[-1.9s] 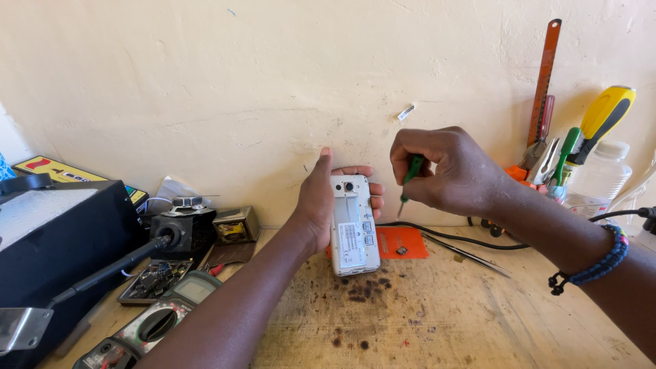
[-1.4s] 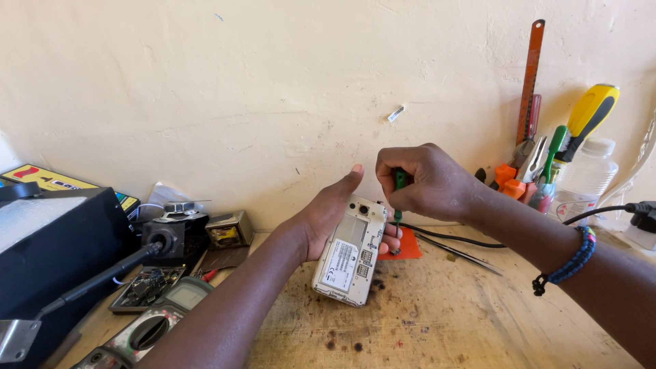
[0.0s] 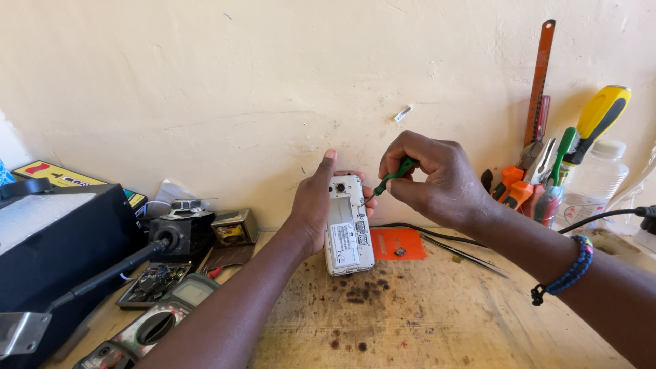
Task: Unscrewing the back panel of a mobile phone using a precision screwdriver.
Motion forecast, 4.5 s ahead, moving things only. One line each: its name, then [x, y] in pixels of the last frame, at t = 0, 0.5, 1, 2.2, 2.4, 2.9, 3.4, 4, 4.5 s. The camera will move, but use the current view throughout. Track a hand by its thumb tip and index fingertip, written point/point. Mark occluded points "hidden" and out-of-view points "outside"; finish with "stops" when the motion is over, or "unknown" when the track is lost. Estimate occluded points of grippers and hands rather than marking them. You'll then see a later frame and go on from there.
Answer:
white mobile phone: [348, 224] [348, 225] [348, 226] [346, 224] [347, 226] [347, 226] [348, 225] [349, 226] [356, 240]
green precision screwdriver: [390, 179] [388, 181] [377, 192] [387, 177] [385, 177] [387, 175] [391, 176] [392, 176] [402, 204]
left hand: [331, 153]/[366, 177] [327, 153]/[363, 176] [326, 152]/[361, 177] [325, 163]/[365, 175] [324, 159]/[367, 175] [313, 151]/[364, 176] [313, 151]/[365, 177] [315, 150]/[366, 177] [349, 157]/[388, 199]
right hand: [393, 182]/[389, 173] [392, 181]/[386, 175] [377, 180]/[355, 172] [378, 182]/[365, 166] [392, 179]/[369, 169] [380, 177]/[382, 162] [393, 178]/[385, 169] [392, 176]/[387, 172] [404, 199]/[397, 198]

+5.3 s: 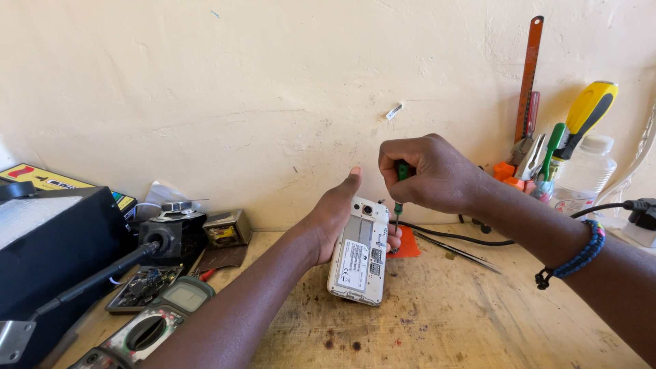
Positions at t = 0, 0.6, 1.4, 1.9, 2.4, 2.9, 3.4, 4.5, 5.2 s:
white mobile phone: [360, 250] [356, 230] [358, 234] [359, 234] [358, 235] [359, 235] [359, 235] [364, 245] [364, 242]
green precision screwdriver: [400, 197] [393, 158] [374, 160] [373, 160] [372, 158] [375, 160] [375, 157] [400, 194] [400, 175]
left hand: [357, 169]/[395, 215] [328, 152]/[384, 182] [326, 154]/[379, 188] [327, 156]/[378, 189] [328, 156]/[376, 188] [327, 156]/[378, 188] [329, 154]/[379, 189] [345, 163]/[394, 197] [340, 160]/[391, 193]
right hand: [401, 191]/[391, 189] [397, 161]/[392, 149] [363, 154]/[370, 154] [365, 150]/[363, 135] [375, 156]/[368, 148] [363, 163]/[372, 146] [376, 160]/[374, 150] [403, 189]/[395, 185] [405, 175]/[396, 168]

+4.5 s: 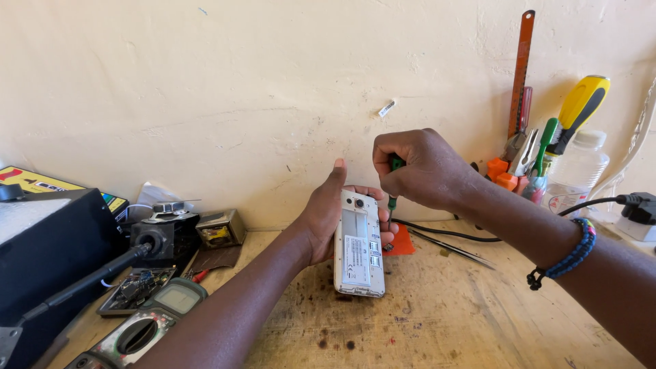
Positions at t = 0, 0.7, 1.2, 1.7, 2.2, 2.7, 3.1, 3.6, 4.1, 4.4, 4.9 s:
green precision screwdriver: [394, 192] [393, 173] [381, 158] [376, 162] [373, 163] [370, 161] [372, 158] [371, 161] [376, 155] [372, 160] [370, 160]
left hand: [338, 160]/[388, 194] [333, 158]/[385, 190] [326, 156]/[379, 181] [325, 157]/[377, 182] stops
right hand: [397, 186]/[388, 183] [398, 172]/[389, 165] [383, 159]/[380, 149] [379, 166]/[376, 160] [373, 153]/[357, 142] [381, 158]/[358, 143] [383, 161]/[370, 143] [374, 156]/[370, 148] [387, 158]/[376, 145] [381, 164]/[375, 155] [378, 160]/[367, 147]

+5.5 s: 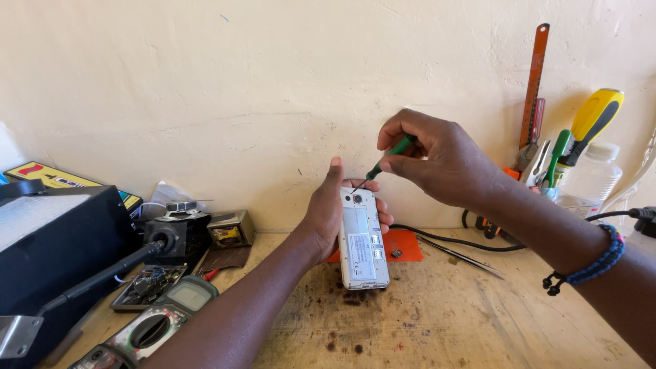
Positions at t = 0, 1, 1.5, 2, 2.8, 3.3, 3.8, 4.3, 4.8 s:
white mobile phone: [363, 238] [364, 238] [363, 238] [364, 238] [363, 238] [356, 248] [359, 252] [356, 234] [357, 235]
green precision screwdriver: [384, 162] [388, 163] [385, 165] [384, 163] [390, 162] [400, 196] [405, 189] [394, 168] [387, 175]
left hand: [334, 160]/[382, 188] [333, 161]/[382, 188] [334, 161]/[382, 187] [334, 161]/[382, 188] [334, 161]/[383, 188] [351, 164]/[396, 201] [357, 172]/[400, 212] [331, 158]/[378, 181] [331, 158]/[377, 180]
right hand: [387, 163]/[383, 149] [392, 168]/[385, 150] [387, 168]/[382, 153] [391, 168]/[380, 146] [394, 168]/[388, 151] [405, 196]/[391, 190] [409, 190]/[396, 184] [402, 169]/[392, 158] [392, 176]/[386, 166]

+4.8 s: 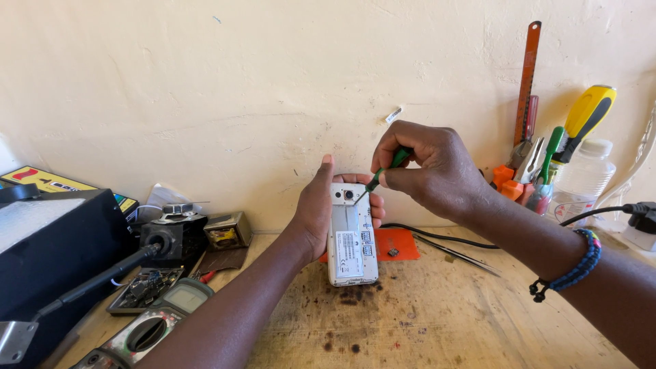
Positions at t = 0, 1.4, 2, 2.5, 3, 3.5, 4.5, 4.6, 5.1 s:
white mobile phone: [353, 235] [349, 235] [350, 235] [351, 235] [352, 235] [351, 235] [351, 234] [351, 234] [351, 250]
green precision screwdriver: [381, 174] [363, 175] [365, 177] [366, 173] [369, 166] [367, 168] [390, 211] [390, 210] [393, 200]
left hand: [325, 158]/[372, 179] [320, 161]/[365, 184] [320, 160]/[366, 184] [320, 160]/[368, 186] [320, 159]/[367, 185] [321, 157]/[368, 185] [321, 157]/[367, 184] [322, 157]/[367, 184] [355, 166]/[394, 211]
right hand: [386, 176]/[380, 166] [355, 166]/[351, 164] [362, 161]/[354, 165] [367, 169]/[358, 164] [364, 176]/[363, 157] [369, 172]/[360, 160] [397, 205]/[377, 208] [397, 203]/[379, 206] [405, 197]/[383, 200]

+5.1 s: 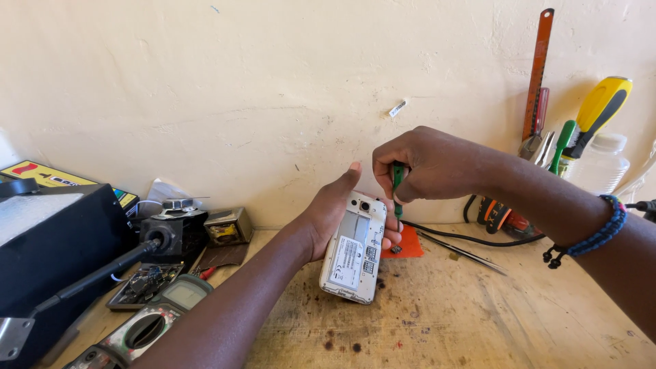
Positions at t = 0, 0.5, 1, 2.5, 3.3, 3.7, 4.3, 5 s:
white mobile phone: [355, 247] [355, 247] [352, 229] stops
green precision screwdriver: [398, 197] [399, 189] [373, 157] [365, 165] stops
left hand: [359, 162]/[398, 207] [356, 161]/[397, 207] [318, 147]/[384, 175] [316, 151]/[376, 180] stops
right hand: [410, 193]/[387, 196] [408, 185]/[388, 185] [374, 162]/[366, 146] [370, 161]/[355, 155] [368, 154]/[354, 148] [372, 159]/[357, 145] [366, 149]/[360, 151] [365, 152]/[367, 154]

